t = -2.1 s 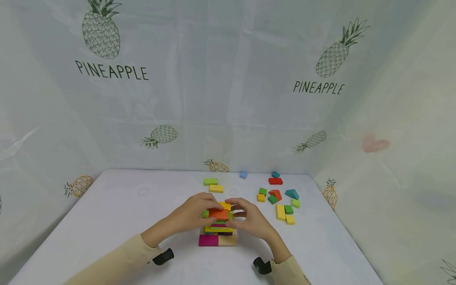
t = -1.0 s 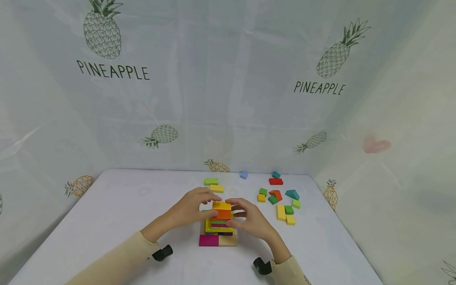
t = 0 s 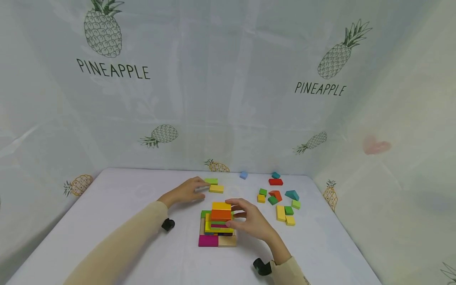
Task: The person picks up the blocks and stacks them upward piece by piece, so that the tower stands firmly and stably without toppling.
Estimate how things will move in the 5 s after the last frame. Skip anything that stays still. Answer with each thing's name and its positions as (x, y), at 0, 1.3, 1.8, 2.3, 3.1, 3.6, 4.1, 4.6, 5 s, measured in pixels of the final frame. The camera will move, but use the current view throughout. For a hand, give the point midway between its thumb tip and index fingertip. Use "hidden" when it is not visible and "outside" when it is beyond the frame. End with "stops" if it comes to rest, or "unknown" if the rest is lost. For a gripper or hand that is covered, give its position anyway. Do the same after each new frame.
yellow rectangular block: (217, 188) (209, 189) (206, 190) (212, 187) (223, 203) stops
left hand: (208, 193) (204, 192) (201, 192) (207, 190) (218, 206) (218, 209) (218, 208) (210, 196) (205, 185)

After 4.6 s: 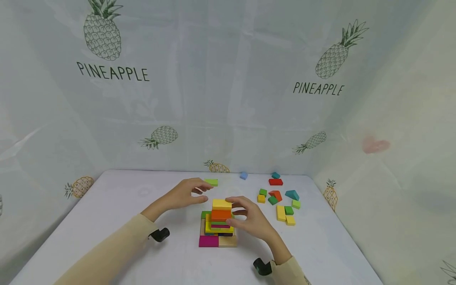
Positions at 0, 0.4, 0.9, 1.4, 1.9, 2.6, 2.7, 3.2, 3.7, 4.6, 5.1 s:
lime green rectangular block: (212, 182) (212, 182) (212, 182) (211, 182) (206, 183) (199, 185) (199, 186) (202, 183) (214, 197) (221, 213) (222, 212)
left hand: (210, 196) (205, 186) (205, 188) (205, 188) (200, 190) (197, 188) (196, 189) (200, 187) (213, 202) (220, 216) (218, 211)

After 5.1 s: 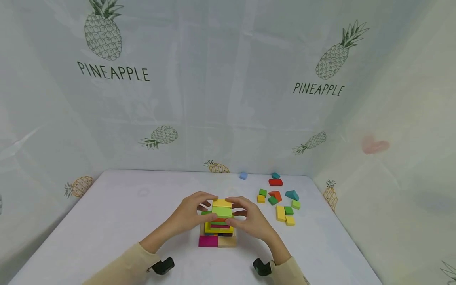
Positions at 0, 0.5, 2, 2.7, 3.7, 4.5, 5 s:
yellow rectangular block: (280, 213) (280, 213) (280, 213) (279, 212) (272, 216) (263, 218) (236, 200)
right hand: (225, 213) (225, 213) (269, 210) (280, 213) (274, 220) (265, 222) (238, 205)

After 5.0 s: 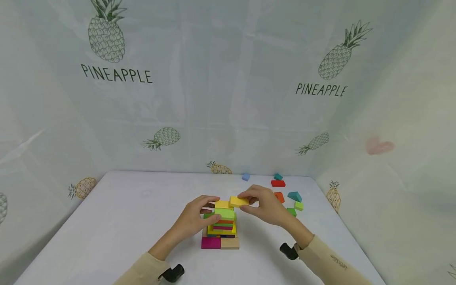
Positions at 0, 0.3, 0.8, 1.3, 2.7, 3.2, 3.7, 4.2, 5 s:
yellow rectangular block: (239, 202) (229, 203) (226, 203) stops
red rectangular block: (278, 183) (278, 183) (278, 183) (278, 183) (278, 183) (277, 184) (276, 185) (276, 188) (246, 191)
right hand: (240, 207) (230, 207) (229, 206) (227, 206) (281, 186) (280, 187) (280, 190) (281, 192) (250, 196)

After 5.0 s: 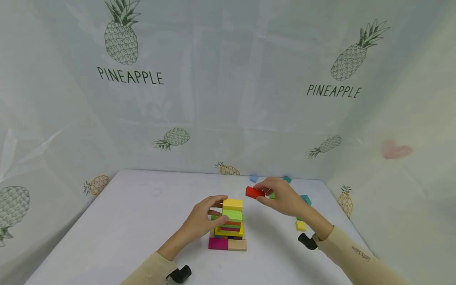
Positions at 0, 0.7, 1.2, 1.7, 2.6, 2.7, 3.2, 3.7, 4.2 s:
red rectangular block: (254, 192) (240, 211) (236, 212) (234, 212) stops
right hand: (258, 198) (241, 216) (240, 218) (239, 220) (241, 216) (247, 211) (272, 204) (272, 207) (265, 207)

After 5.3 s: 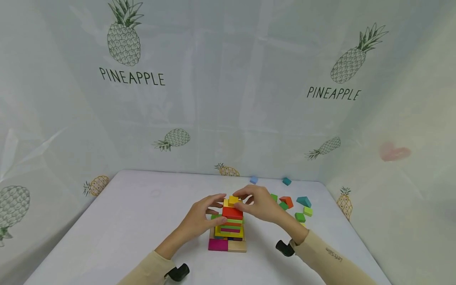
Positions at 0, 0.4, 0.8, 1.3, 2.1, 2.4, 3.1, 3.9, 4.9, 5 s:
small green cube: (274, 197) (274, 197) (274, 197) (274, 197) (274, 197) (273, 198) (262, 194) (239, 202) stops
right hand: (235, 204) (231, 203) (230, 204) (236, 200) (274, 199) (275, 202) (263, 198) (238, 206) (251, 193) (254, 190)

